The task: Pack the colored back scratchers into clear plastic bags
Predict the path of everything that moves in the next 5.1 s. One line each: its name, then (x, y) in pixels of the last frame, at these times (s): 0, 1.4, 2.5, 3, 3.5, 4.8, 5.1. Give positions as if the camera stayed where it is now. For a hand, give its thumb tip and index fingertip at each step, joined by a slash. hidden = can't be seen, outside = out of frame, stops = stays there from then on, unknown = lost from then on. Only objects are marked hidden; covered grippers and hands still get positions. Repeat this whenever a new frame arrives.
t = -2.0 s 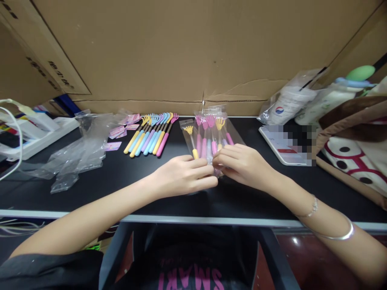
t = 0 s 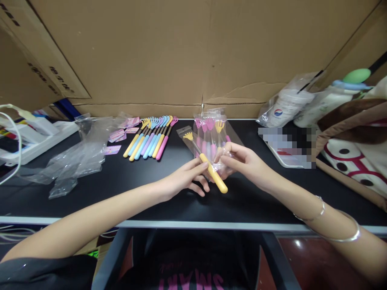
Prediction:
yellow back scratcher: (205, 161) (200, 153) (200, 150) (201, 150) (200, 151) (200, 152) (199, 149)
clear plastic bag: (197, 149) (189, 131) (188, 128) (189, 130) (189, 133) (191, 132) (189, 128)
left hand: (214, 163)/(213, 166) (218, 172)/(210, 165) (217, 174)/(211, 162) (216, 174)/(211, 159) (216, 167)/(210, 160) (214, 168)/(210, 159) (212, 167)/(209, 160)
right hand: (218, 158)/(226, 160) (212, 169)/(214, 168) (211, 173)/(219, 173) (211, 169)/(215, 170) (216, 162)/(212, 161) stops

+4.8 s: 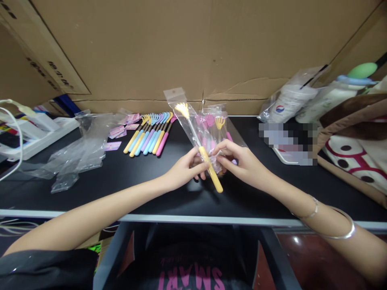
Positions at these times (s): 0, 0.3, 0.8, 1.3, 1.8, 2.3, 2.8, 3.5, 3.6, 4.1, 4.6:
yellow back scratcher: (201, 148) (199, 145) (198, 145) (199, 141) (201, 147) (205, 151) (208, 149) (214, 150) (214, 150) (214, 142) (214, 141)
clear plastic bag: (191, 128) (189, 124) (182, 120) (181, 116) (188, 127) (202, 135) (208, 126) (212, 135) (212, 135) stops
left hand: (214, 164)/(210, 155) (212, 163)/(210, 156) (211, 164)/(207, 161) (206, 160)/(208, 158) (209, 158)/(201, 148) (209, 157)/(206, 143) (213, 164)/(211, 142) (220, 196)/(217, 142) (221, 197)/(217, 143) (219, 182)/(214, 149) (214, 171)/(212, 149)
right hand: (217, 160)/(215, 157) (217, 159)/(213, 158) (209, 171)/(217, 165) (212, 165)/(216, 159) (215, 161)/(214, 157) (213, 163)/(212, 157) (208, 171)/(215, 150) (214, 158)/(219, 140) (215, 158)/(218, 140) (214, 158)/(217, 140) (216, 155)/(218, 138)

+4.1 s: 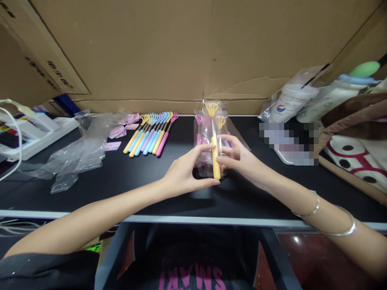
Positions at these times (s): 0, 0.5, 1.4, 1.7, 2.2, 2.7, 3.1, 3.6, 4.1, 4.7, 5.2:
left hand: (219, 183)/(214, 149) (215, 172)/(212, 149) (208, 168)/(212, 153) (207, 166)/(211, 153) (206, 165)/(211, 155) (207, 166)/(212, 156) (207, 168)/(214, 152) (207, 171)/(214, 153) stops
right hand: (214, 159)/(218, 140) (216, 155)/(218, 138) (220, 153)/(218, 142) (220, 153)/(218, 144) (222, 151)/(219, 147) (217, 155)/(214, 149) (217, 155)/(214, 147) (218, 155)/(214, 146) (220, 157)/(214, 148) (233, 158)/(225, 146) (237, 153)/(235, 142)

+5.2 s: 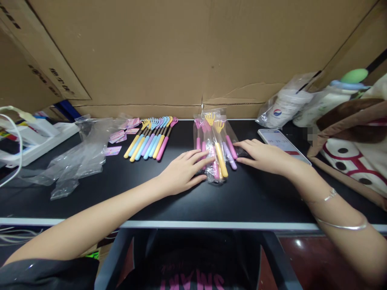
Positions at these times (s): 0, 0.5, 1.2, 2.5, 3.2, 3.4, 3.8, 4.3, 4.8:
pink back scratcher: (166, 138) (166, 138) (166, 138) (166, 138) (167, 137) (167, 137) (168, 138) (176, 139) (180, 142)
left hand: (207, 176)/(213, 159) (207, 176)/(214, 159) (206, 176)/(214, 159) (206, 176)/(214, 160) (171, 137)/(173, 131) (170, 138)/(172, 132) (172, 139)/(173, 134) (177, 143)/(180, 139) (182, 146)/(185, 142)
right hand: (236, 157)/(233, 145) (235, 160)/(230, 146) (234, 160)/(230, 148) (237, 152)/(234, 149) (238, 153)/(235, 149) (240, 151)/(236, 149) (241, 151)/(237, 150) stops

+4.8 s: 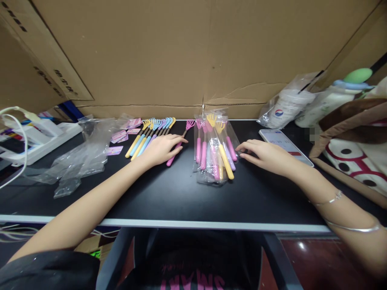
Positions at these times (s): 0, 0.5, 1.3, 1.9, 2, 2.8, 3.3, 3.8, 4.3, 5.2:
yellow back scratcher: (221, 147) (221, 147) (221, 147) (221, 147) (221, 147) (232, 146) (245, 146) stops
clear plastic bag: (220, 144) (220, 144) (220, 144) (220, 144) (220, 144) (231, 144) (243, 143) stops
pile of bagged back scratchers: (216, 148) (216, 148) (216, 148) (216, 148) (216, 147) (228, 146) (238, 146) stops
pink back scratcher: (181, 143) (181, 149) (183, 153) (183, 152) (183, 153) (182, 153) (183, 152) (185, 155) (191, 163) (194, 157)
left hand: (182, 146)/(186, 143) (184, 147)/(188, 146) (187, 150)/(191, 149) (187, 149)/(191, 148) (187, 149)/(191, 147) (187, 149)/(191, 149) (187, 149)/(191, 149) (191, 151)/(194, 151) (198, 160)/(199, 152) (193, 153)/(195, 154)
right hand: (241, 154)/(238, 153) (241, 154)/(237, 152) (240, 155)/(237, 153) (219, 150)/(213, 150) (209, 153)/(204, 149) (211, 154)/(206, 151) (223, 153)/(217, 151) (219, 154)/(212, 155) (210, 172)/(204, 170) (211, 174)/(205, 175)

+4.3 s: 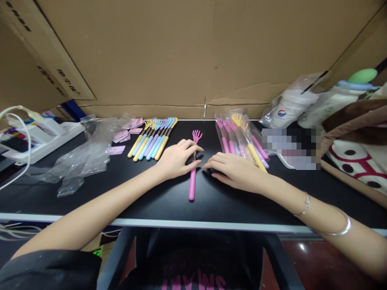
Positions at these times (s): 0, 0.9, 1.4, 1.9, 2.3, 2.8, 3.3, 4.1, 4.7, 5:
pink back scratcher: (194, 164) (196, 157) stops
clear plastic bag: hidden (100, 144) (100, 144) (101, 146) (103, 145) (103, 140) (124, 130) (178, 159) (191, 148) (204, 142)
left hand: (201, 160)/(201, 152) (196, 153)/(197, 155) (169, 131)/(171, 129) (132, 131)/(122, 128) (129, 133)/(121, 128) (121, 125)/(122, 118) (140, 110)/(142, 101) (204, 162)/(211, 162) (190, 149)/(194, 147) (175, 148)/(177, 146)
right hand: (213, 173)/(206, 171) (213, 175)/(208, 175) (214, 174)/(208, 175) (214, 174)/(208, 175) (214, 173)/(209, 175) (214, 173)/(208, 175) (214, 175)/(208, 175) (218, 161)/(210, 148) (240, 139)/(239, 140) (250, 128)/(253, 128)

